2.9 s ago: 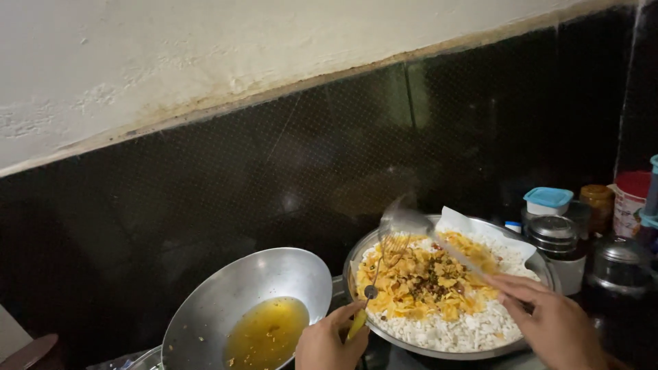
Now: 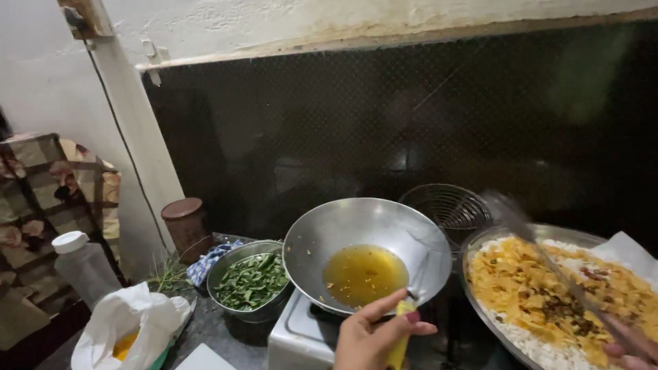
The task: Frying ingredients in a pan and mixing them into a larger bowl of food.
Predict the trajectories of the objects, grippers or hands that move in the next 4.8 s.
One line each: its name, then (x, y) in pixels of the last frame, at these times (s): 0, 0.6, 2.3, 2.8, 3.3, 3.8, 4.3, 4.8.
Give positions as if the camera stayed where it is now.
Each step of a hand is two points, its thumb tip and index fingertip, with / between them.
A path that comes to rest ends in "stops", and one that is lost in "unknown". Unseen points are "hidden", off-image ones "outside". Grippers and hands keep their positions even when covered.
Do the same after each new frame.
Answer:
wire skimmer with yellow handle: (427, 257) (333, 265) (287, 262) (291, 260) (317, 271) (348, 265) (293, 245) (218, 261)
long metal serving spoon: (550, 262) (486, 274) (523, 293) stops
left hand: (406, 320)/(406, 295) (307, 323)/(312, 293) (271, 300)/(283, 299) (286, 311)/(293, 298) (283, 324)/(278, 317) (282, 339)/(280, 327) (235, 321)/(251, 318) (194, 318)/(211, 317)
right hand: (615, 352)/(603, 325) (532, 340)/(529, 315) unknown

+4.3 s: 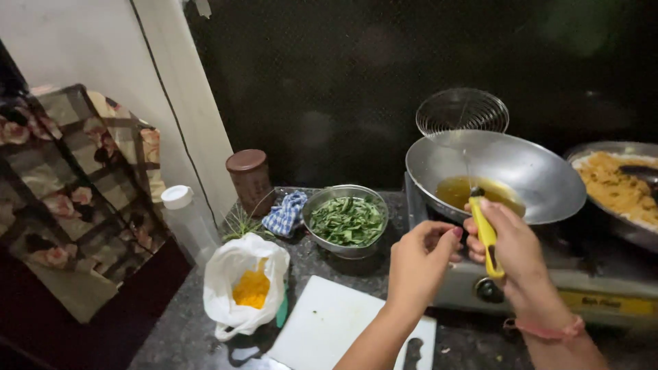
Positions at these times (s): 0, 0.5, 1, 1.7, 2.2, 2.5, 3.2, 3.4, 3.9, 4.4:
wire skimmer with yellow handle: (468, 164) (414, 184) (421, 180) (386, 314) (373, 284) (369, 293) (388, 319) (392, 323) (379, 330) (379, 330)
left hand: (456, 231)/(456, 231) (389, 242)/(398, 241) (362, 251)/(372, 250) (306, 226)/(307, 224) (309, 230)/(311, 228) (313, 229)/(316, 228) (327, 247)/(326, 239) (330, 249)/(329, 242) (331, 241)/(332, 236) (354, 238)/(352, 226)
right hand: (488, 205)/(472, 209) (430, 229)/(420, 232) (437, 229)/(424, 227) (432, 353)/(429, 359) (418, 332)/(414, 337) (416, 337)/(411, 341) (436, 358)/(433, 363) (440, 361)/(438, 364) (411, 338)/(422, 323) (364, 242)/(372, 226)

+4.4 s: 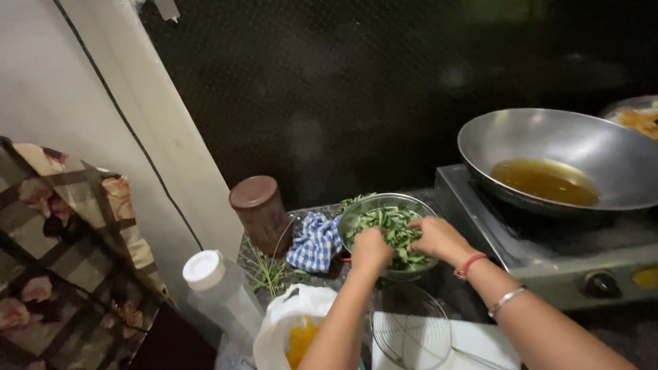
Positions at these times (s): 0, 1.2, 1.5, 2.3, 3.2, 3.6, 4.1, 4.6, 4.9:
handful of green curry leaves: (397, 235) (391, 215) (392, 220) (388, 225) (394, 219) (396, 207) (401, 205) (404, 193) (407, 195)
left hand: (392, 246)/(383, 232) (372, 202)/(391, 206) (361, 204)/(376, 214) (374, 223)/(379, 227) (382, 217)/(378, 221) (384, 199)/(387, 205) (370, 198)/(373, 202) (386, 201)/(384, 196) (398, 199)/(398, 193)
right hand: (409, 249)/(409, 227) (385, 204)/(381, 213) (399, 197)/(401, 208) (388, 237)/(384, 221) (396, 234)/(390, 228) (394, 201)/(385, 210) (399, 186)/(395, 201) (401, 179)/(399, 191) (403, 190)/(402, 202)

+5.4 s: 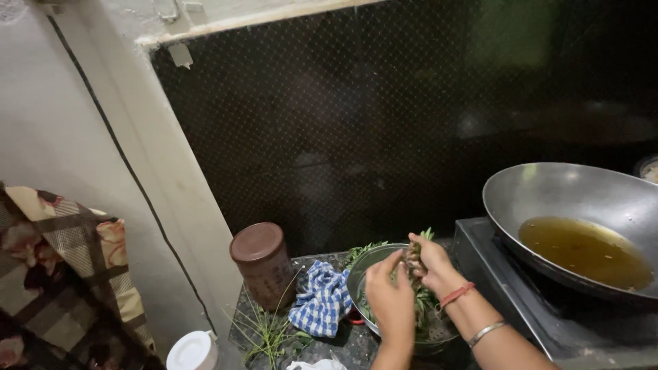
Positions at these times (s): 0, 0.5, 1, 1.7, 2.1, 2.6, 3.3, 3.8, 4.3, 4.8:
left hand: (402, 267)/(403, 253) (414, 264)/(413, 256) (416, 274)/(419, 270) (420, 277)/(419, 276) (424, 271)/(417, 263) (417, 262)/(417, 254) (410, 241)/(408, 241) (409, 249)/(408, 248) (422, 256)/(417, 245) (421, 265)/(414, 251)
right hand: (412, 234)/(415, 248) (408, 235)/(405, 246) (413, 219)/(417, 239) (414, 221)/(421, 242) (424, 225)/(430, 246) (424, 234)/(421, 250) (405, 252)/(404, 262) (413, 249)/(412, 250) (415, 232)/(413, 246) (410, 236)/(418, 251)

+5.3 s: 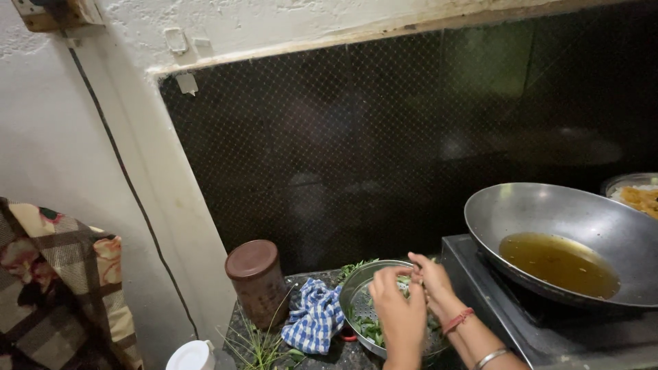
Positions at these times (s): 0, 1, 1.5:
handful of green curry leaves: (422, 276) (408, 277) (440, 236)
left hand: (419, 285)/(411, 278) (384, 276)/(384, 279) (427, 275)/(419, 278)
right hand: (412, 254)/(413, 269) (388, 261)/(394, 275) (419, 221)/(428, 242)

